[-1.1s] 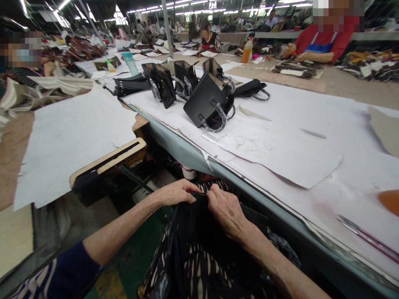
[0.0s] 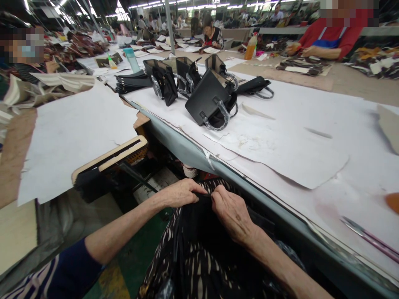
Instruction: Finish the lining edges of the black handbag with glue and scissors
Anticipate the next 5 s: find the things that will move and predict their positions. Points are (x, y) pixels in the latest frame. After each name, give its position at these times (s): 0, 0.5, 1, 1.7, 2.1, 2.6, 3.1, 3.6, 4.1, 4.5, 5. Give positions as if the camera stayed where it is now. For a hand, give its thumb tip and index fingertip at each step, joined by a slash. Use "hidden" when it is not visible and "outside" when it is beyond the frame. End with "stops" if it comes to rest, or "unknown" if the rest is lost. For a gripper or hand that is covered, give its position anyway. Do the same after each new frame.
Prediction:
black handbag with black lining: (215, 235) (212, 232) (215, 235) (216, 233) (213, 234) (214, 235) (220, 240) (225, 249) (225, 238) (217, 235) (220, 236)
left hand: (197, 202)/(209, 205) (193, 200)/(208, 204) (208, 203)/(211, 202) (206, 202)/(211, 198) (213, 204)/(209, 202) (215, 200)/(216, 202) (210, 204)/(216, 205) (209, 206)/(215, 211) (220, 202)/(230, 203) (213, 199)/(229, 205) (214, 198)/(234, 203)
right hand: (218, 199)/(214, 203) (219, 195)/(216, 191) (217, 198)/(213, 195) (227, 200)/(220, 192) (223, 203)/(224, 206) (223, 202)/(224, 207) (247, 223)/(244, 231) (256, 238)/(251, 249) (255, 231)/(248, 210) (247, 224)/(239, 211) (247, 221)/(239, 212)

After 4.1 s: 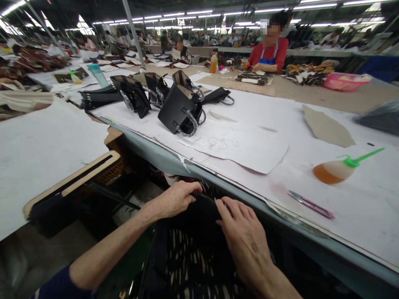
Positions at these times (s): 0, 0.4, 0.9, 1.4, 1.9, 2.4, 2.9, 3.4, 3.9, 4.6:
left hand: (192, 200)/(202, 198) (187, 198)/(201, 200) (188, 197)/(205, 198) (191, 198)/(208, 203) (191, 202)/(207, 206) (193, 199)/(203, 208) (187, 203)/(204, 206) (190, 203)/(205, 207) (191, 203)/(204, 205) (194, 202)/(210, 201)
right hand: (224, 218)/(216, 201) (217, 213)/(210, 204) (217, 211)/(211, 205) (218, 213)/(209, 210) (220, 213)/(210, 206) (224, 217)/(219, 210) (227, 215)/(219, 209) (229, 219)/(221, 211) (219, 218)/(212, 209) (218, 219)/(208, 218)

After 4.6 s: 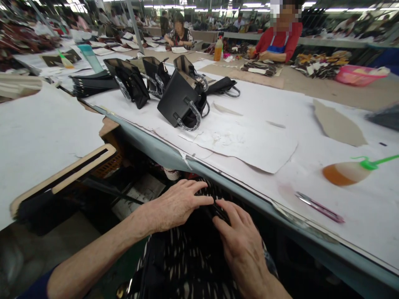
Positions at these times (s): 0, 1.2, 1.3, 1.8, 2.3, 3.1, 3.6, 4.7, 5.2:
black handbag with black lining: (199, 235) (202, 239) (202, 239) (198, 241) (195, 239) (194, 242) (198, 240) (206, 240) (200, 232)
left hand: (197, 204)/(215, 204) (214, 210)/(214, 213) (213, 211)/(214, 215) (210, 211)/(213, 218) (205, 201)/(212, 201) (204, 200)/(208, 205) (203, 198)/(209, 200) (199, 209)/(209, 213) (195, 200)/(205, 200)
right hand: (223, 224)/(213, 222) (227, 224)/(216, 219) (226, 224)/(217, 219) (222, 219)/(216, 215) (219, 211)/(212, 212) (218, 226)/(208, 218) (226, 229)/(221, 223) (241, 234)/(227, 224) (229, 227)/(222, 218)

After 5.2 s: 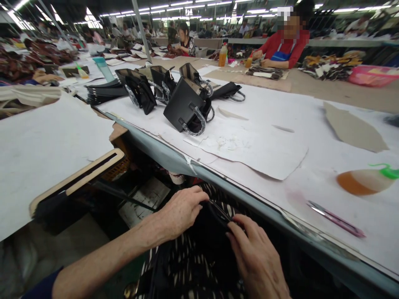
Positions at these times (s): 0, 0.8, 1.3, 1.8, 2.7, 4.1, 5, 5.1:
black handbag with black lining: (204, 239) (209, 265) (215, 258) (216, 252) (223, 252) (211, 241) (216, 246) (217, 247)
left hand: (200, 206)/(209, 206) (213, 233)/(221, 241) (212, 231)/(222, 233) (214, 233)/(219, 232) (213, 249)/(218, 237) (201, 232)/(210, 226) (214, 232)/(210, 237) (215, 239)/(209, 240)
right hand: (235, 235)/(227, 225) (233, 244)/(224, 236) (237, 246)/(235, 232) (237, 240)/(234, 231) (235, 231)/(238, 241) (233, 233)/(234, 243) (234, 228)/(235, 238) (234, 228)/(235, 239)

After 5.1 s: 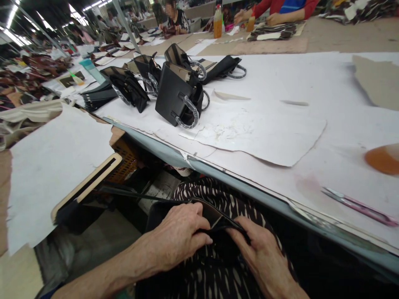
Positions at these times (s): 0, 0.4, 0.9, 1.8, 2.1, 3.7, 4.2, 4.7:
black handbag with black lining: (213, 248) (215, 250) (216, 257) (216, 260) (209, 243) (195, 240) (192, 241) (193, 238)
left hand: (210, 240)/(205, 240) (216, 229)/(213, 226) (222, 243)/(215, 245) (215, 246)/(212, 246) (203, 215)/(205, 219) (187, 203)/(192, 205) (187, 204)/(191, 207) (190, 199)/(188, 204)
right hand: (231, 227)/(233, 237) (229, 230)/(234, 243) (231, 234)/(231, 242) (230, 237)/(231, 244) (230, 235)/(227, 230) unknown

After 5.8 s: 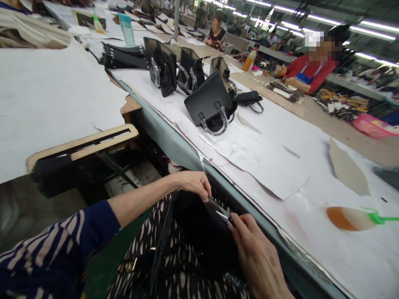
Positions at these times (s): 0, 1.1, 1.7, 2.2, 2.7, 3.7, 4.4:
pink-handled thread snips: (228, 218) (226, 219) (222, 213) (222, 213) (223, 212) (219, 208) (221, 211)
left hand: (207, 201)/(210, 201) (205, 205)/(209, 205) (205, 204)/(208, 204) (205, 204)/(208, 205) (205, 205)/(208, 206) (204, 206)/(206, 208) (204, 207)/(207, 211)
right hand: (235, 227)/(229, 219) (235, 225)/(225, 214) (228, 218)/(222, 217) (229, 218)/(221, 215) (229, 217)/(222, 219) (223, 213)/(218, 216) (224, 215)/(219, 218)

